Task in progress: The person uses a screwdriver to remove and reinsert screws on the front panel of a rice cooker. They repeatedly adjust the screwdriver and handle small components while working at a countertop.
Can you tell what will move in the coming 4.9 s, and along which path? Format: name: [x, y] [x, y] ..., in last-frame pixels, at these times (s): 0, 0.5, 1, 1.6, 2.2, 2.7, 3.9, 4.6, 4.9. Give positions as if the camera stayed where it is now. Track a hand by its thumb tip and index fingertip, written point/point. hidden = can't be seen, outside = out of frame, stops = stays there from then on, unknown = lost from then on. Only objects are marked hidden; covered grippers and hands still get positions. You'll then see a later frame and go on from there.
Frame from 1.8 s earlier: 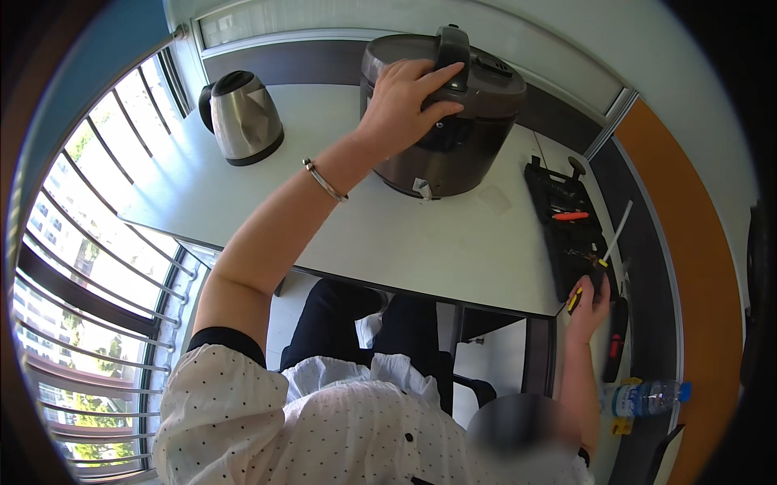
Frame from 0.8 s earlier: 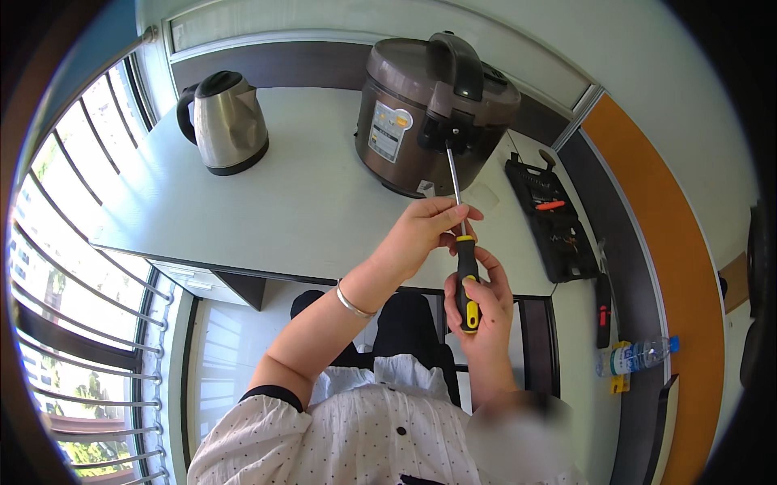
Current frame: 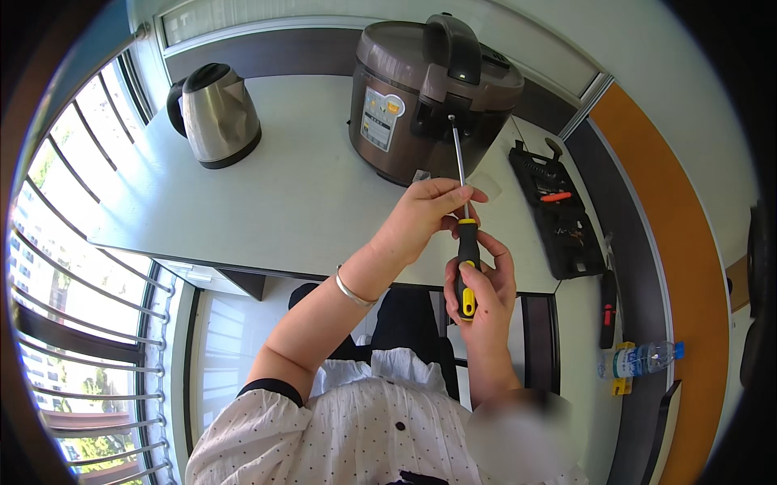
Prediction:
black and yellow screwdriver: [467, 227] [468, 225] [472, 224] [467, 223] [463, 224] [462, 229] [452, 270] [449, 265] [449, 263]
left hand: [466, 188]/[480, 201] [467, 186]/[480, 200] [477, 185]/[469, 199] [475, 177]/[469, 191] [466, 164]/[473, 180] [464, 167]/[477, 182] [438, 220]/[438, 224] [449, 225]/[448, 231] [449, 221]/[447, 230]
right hand: [466, 267]/[474, 234] [466, 267]/[477, 234] [461, 267]/[483, 232] [456, 267]/[486, 218] [442, 271]/[466, 229] [446, 280]/[462, 236] [449, 308]/[453, 272] [444, 302]/[449, 268] [444, 300]/[448, 266]

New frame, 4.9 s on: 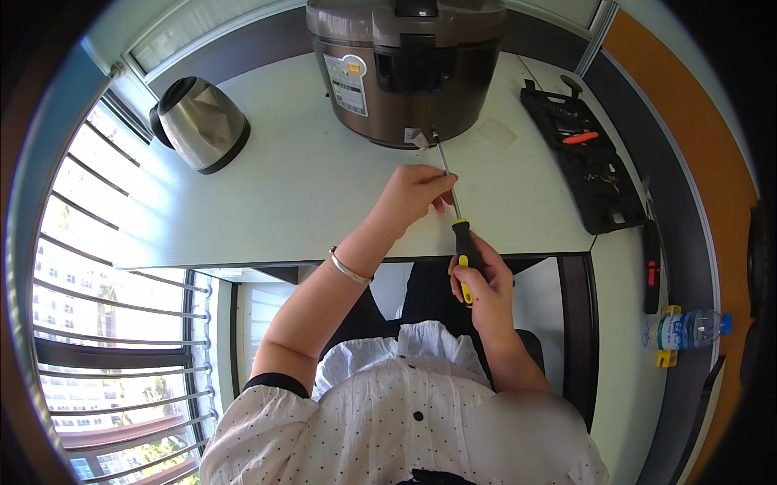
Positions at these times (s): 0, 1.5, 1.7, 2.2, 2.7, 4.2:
left hand: [454, 180]/[455, 190] [448, 168]/[453, 179] [447, 164]/[455, 174] [450, 164]/[450, 174] [452, 165]/[451, 174] [457, 158]/[457, 168]
right hand: [458, 270]/[461, 230] [454, 263]/[453, 223] [458, 257]/[449, 223] [461, 257]/[451, 226] [458, 259]/[459, 225] [487, 238]/[453, 223]

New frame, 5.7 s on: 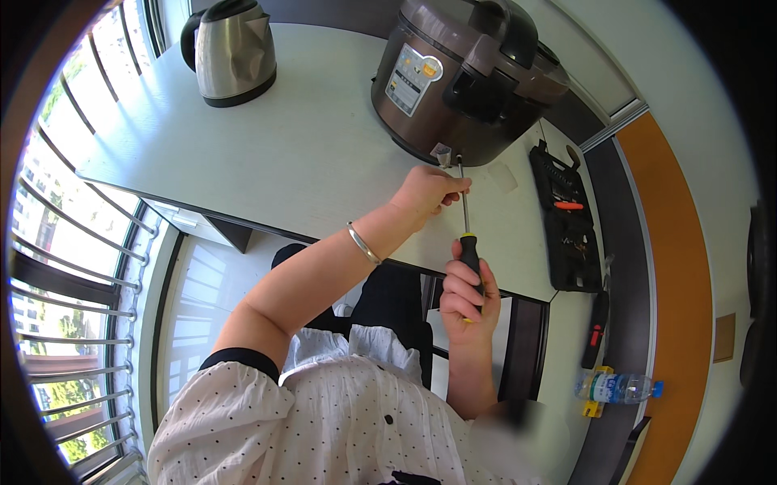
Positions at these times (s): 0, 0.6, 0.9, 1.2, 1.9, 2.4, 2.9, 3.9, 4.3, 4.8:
left hand: [471, 186]/[462, 195] [468, 181]/[464, 190] [463, 181]/[461, 190] [465, 180]/[459, 190] [447, 168]/[440, 173] [450, 156]/[460, 112] [449, 155]/[464, 108] [442, 177]/[446, 168] [436, 184]/[436, 179] [441, 208]/[441, 197]
right hand: [482, 263]/[455, 244] [490, 263]/[463, 241] [457, 260]/[441, 246] [481, 264]/[452, 242] [474, 264]/[450, 245] [447, 268]/[460, 248] [447, 270]/[455, 251] [451, 270]/[450, 249] stops

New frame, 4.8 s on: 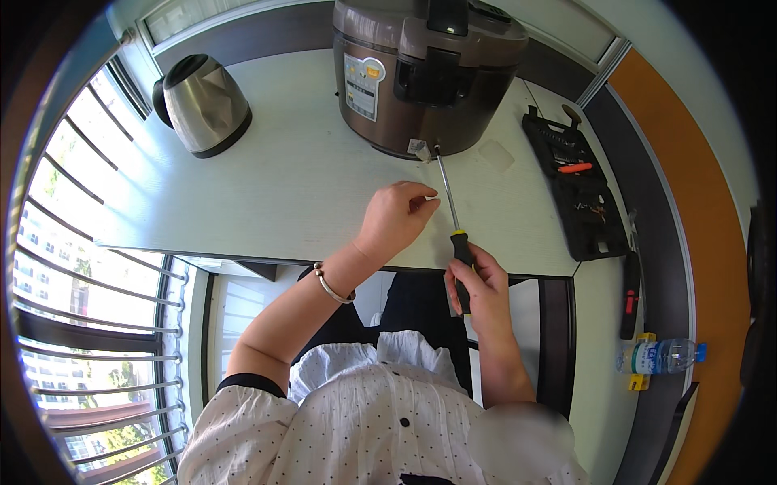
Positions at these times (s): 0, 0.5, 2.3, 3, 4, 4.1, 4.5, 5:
left hand: [434, 203]/[432, 192] [447, 195]/[459, 201] [457, 189]/[450, 200] [449, 184]/[456, 191] [458, 179]/[449, 189] [456, 180]/[447, 189] [456, 181]/[449, 189] [451, 174]/[446, 184]
right hand: [456, 262]/[449, 246] [482, 254]/[451, 241] [458, 270]/[447, 253] [475, 261]/[450, 243] [471, 259]/[439, 247] [460, 263]/[438, 249] [463, 267]/[441, 251] [450, 269]/[435, 255]

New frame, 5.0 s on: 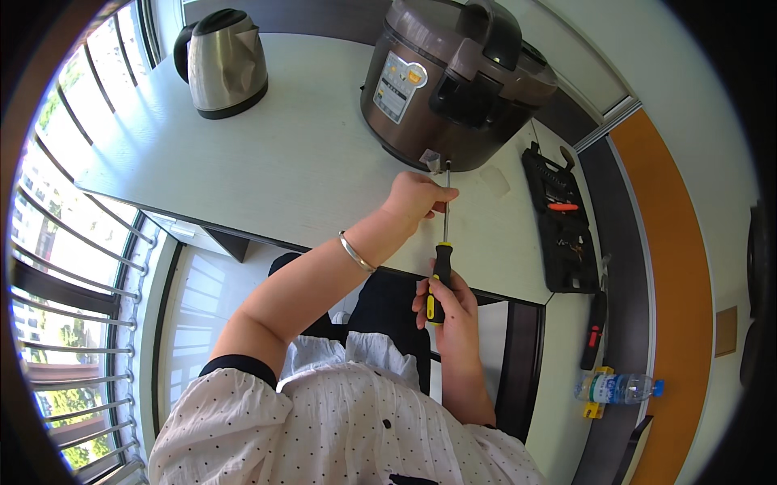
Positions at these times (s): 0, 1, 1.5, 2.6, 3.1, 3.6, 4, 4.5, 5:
black and yellow screwdriver: [444, 249] [453, 250] [461, 246] [459, 247] [451, 249] [460, 247] [465, 256] [465, 260] [464, 264]
left hand: [455, 190]/[447, 199] [458, 193]/[454, 200] [463, 188]/[455, 197] [444, 161]/[421, 171] stops
right hand: [441, 279]/[426, 264] [464, 279]/[431, 267] [477, 269]/[456, 250] [475, 274]/[448, 259] [447, 275]/[454, 256] [478, 273]/[455, 257] [467, 281]/[453, 260] [464, 286]/[453, 266] [461, 289]/[451, 268]

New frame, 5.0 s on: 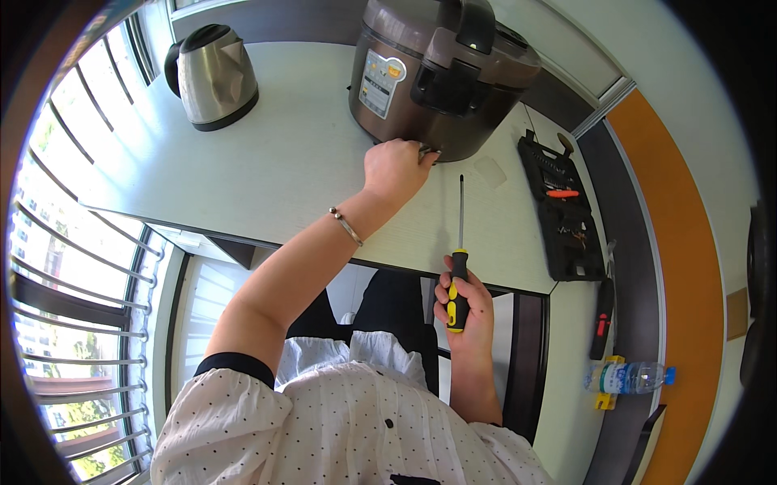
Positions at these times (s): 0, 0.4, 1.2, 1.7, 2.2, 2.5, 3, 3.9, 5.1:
black and yellow screwdriver: [460, 256] [465, 256] [477, 252] [491, 252] [495, 246] [494, 239] [492, 238] [501, 231] [519, 206]
left hand: [437, 156]/[411, 165] [422, 172]/[409, 158] [430, 162]/[433, 159] [431, 188]/[434, 183] [420, 182]/[414, 179] [431, 159]/[408, 160] [431, 158]/[400, 164] [428, 157]/[400, 164] [383, 112]/[353, 80]
right hand: [458, 281]/[448, 260] [459, 283]/[452, 262] [469, 278]/[463, 261] [481, 279]/[497, 256] [493, 276]/[507, 251] [492, 268]/[504, 244] [490, 268]/[504, 244] [502, 256]/[513, 236] [516, 206]/[527, 198]

